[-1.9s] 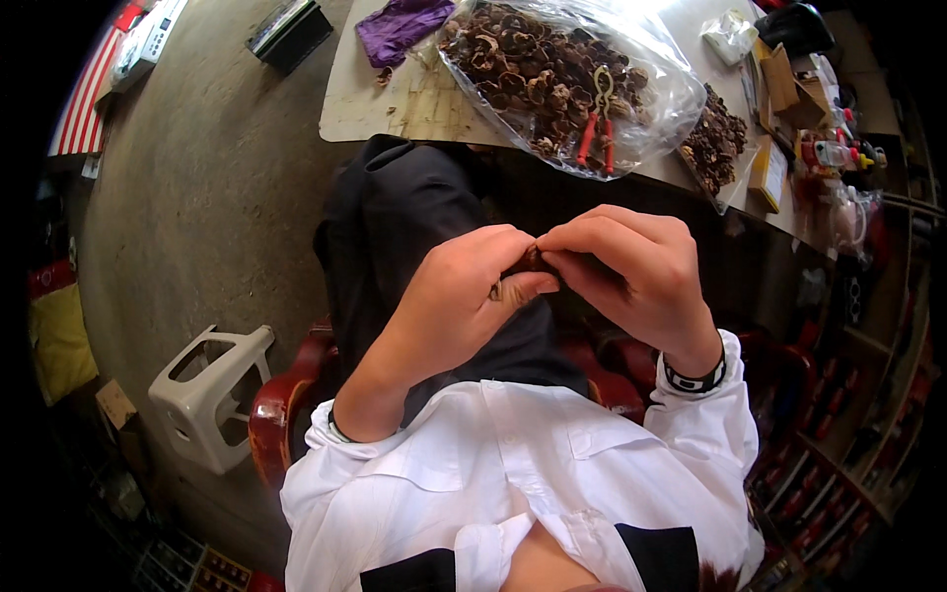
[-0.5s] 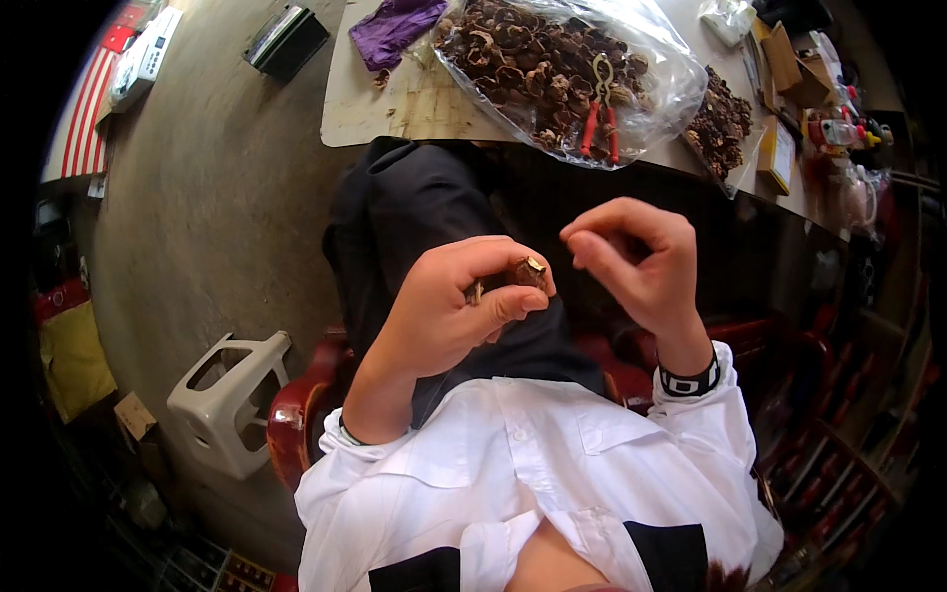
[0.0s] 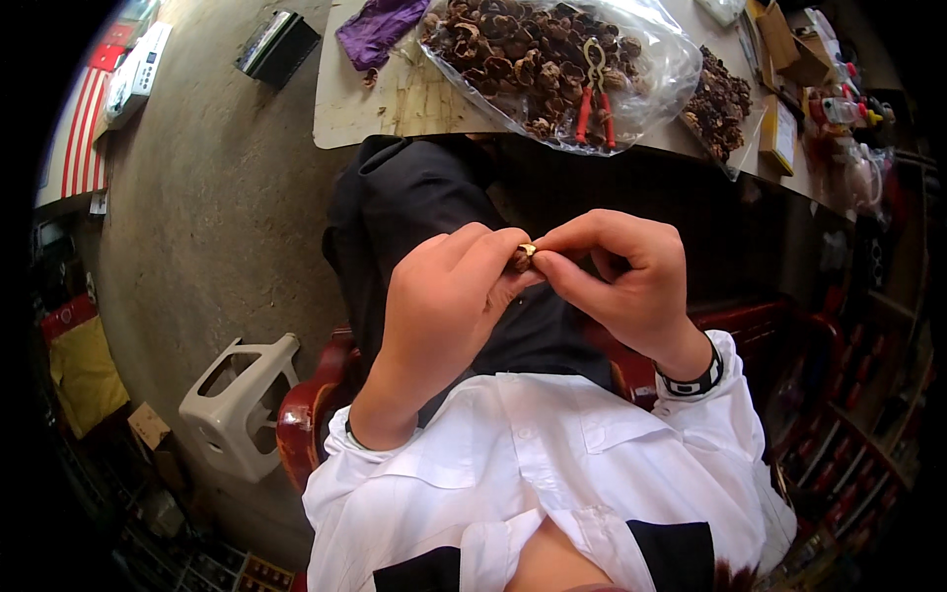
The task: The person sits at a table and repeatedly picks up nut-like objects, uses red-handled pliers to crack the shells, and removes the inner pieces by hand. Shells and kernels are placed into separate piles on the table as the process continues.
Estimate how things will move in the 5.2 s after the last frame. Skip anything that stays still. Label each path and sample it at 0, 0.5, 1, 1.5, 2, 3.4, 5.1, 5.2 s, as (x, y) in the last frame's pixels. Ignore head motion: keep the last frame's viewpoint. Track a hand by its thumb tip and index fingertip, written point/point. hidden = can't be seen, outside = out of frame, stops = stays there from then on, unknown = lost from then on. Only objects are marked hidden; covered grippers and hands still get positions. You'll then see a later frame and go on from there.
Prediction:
walnut kernel piece: (524, 256) (519, 261) (511, 296) (536, 319) (566, 297) (580, 303) stops
cracked walnut in shell: (466, 293) (466, 296) (445, 317) (458, 339) (448, 321) (503, 338) (487, 337) (486, 337)
left hand: (529, 272)/(521, 246) (532, 285)/(534, 264) (521, 320)/(561, 282) (529, 326)/(576, 322) (499, 281)/(522, 281) (552, 315)/(550, 305) (544, 311)/(545, 289) (539, 311)/(545, 290)
right hand: (547, 261)/(547, 247) (557, 254)/(559, 250) (634, 129)/(638, 116) (573, 352)/(590, 268) (552, 338)/(550, 291) (595, 310)/(576, 305) (585, 314)/(577, 290) (584, 314)/(575, 289)

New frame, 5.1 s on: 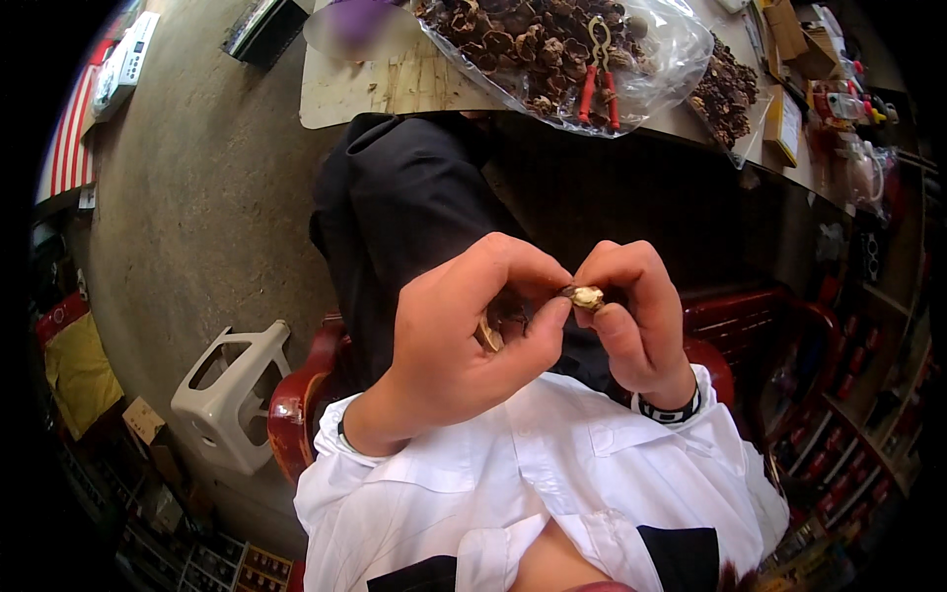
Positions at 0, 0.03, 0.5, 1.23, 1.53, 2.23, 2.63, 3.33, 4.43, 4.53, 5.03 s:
walnut kernel piece: (586, 297) (585, 297) (587, 336) (594, 349) (593, 368) (585, 348) (607, 326) (586, 325) (602, 316) (600, 316) (587, 306)
cracked walnut in shell: (490, 334) (488, 334) (454, 351) (481, 384) (469, 406) (485, 331) (480, 363) (467, 350) (485, 351) (494, 357) (516, 322)
left hand: (552, 306)/(555, 282) (547, 305)/(554, 283) (510, 295)/(535, 300) (560, 368)/(565, 326) (567, 393)/(573, 348) (554, 326)/(569, 319) (478, 286)/(514, 302) (552, 331)/(550, 307) (531, 328)/(549, 321) (552, 343)/(560, 320) (568, 324)/(573, 323)
right hand: (595, 308)/(586, 282) (593, 308)/(584, 281) (597, 343)/(602, 310) (602, 347)/(613, 328) (625, 335)/(605, 316) (568, 377)/(572, 319) (598, 342)/(587, 291) (583, 340)/(573, 276) (599, 350)/(618, 287) (589, 353)/(619, 290) (563, 345)/(608, 299)

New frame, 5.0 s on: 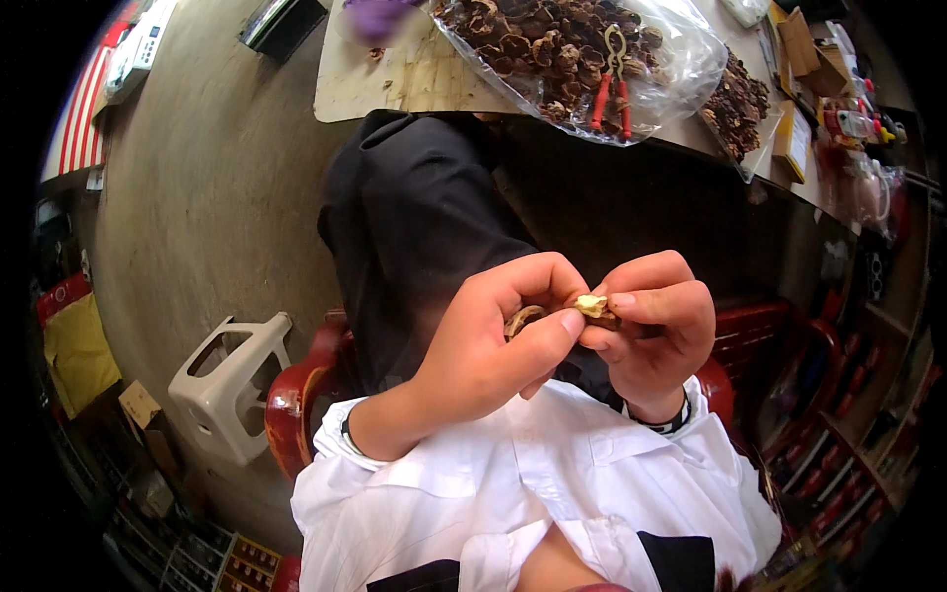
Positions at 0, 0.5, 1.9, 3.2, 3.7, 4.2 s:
walnut kernel piece: (593, 308) (591, 298) (592, 274) hidden hidden hidden
cracked walnut in shell: (522, 321) (521, 313) (525, 297) (506, 280) (529, 255) (543, 241)
left hand: (574, 325)/(579, 325) (566, 307)/(581, 313) (572, 293)/(575, 303) (459, 184)/(554, 190) (488, 198)/(547, 177) (523, 214)/(548, 193)
right hand: (568, 346)/(614, 302) (577, 335)/(613, 295) (595, 296)/(615, 265) (767, 121)/(767, 114) (535, 280)/(547, 224) (565, 235)/(527, 270)

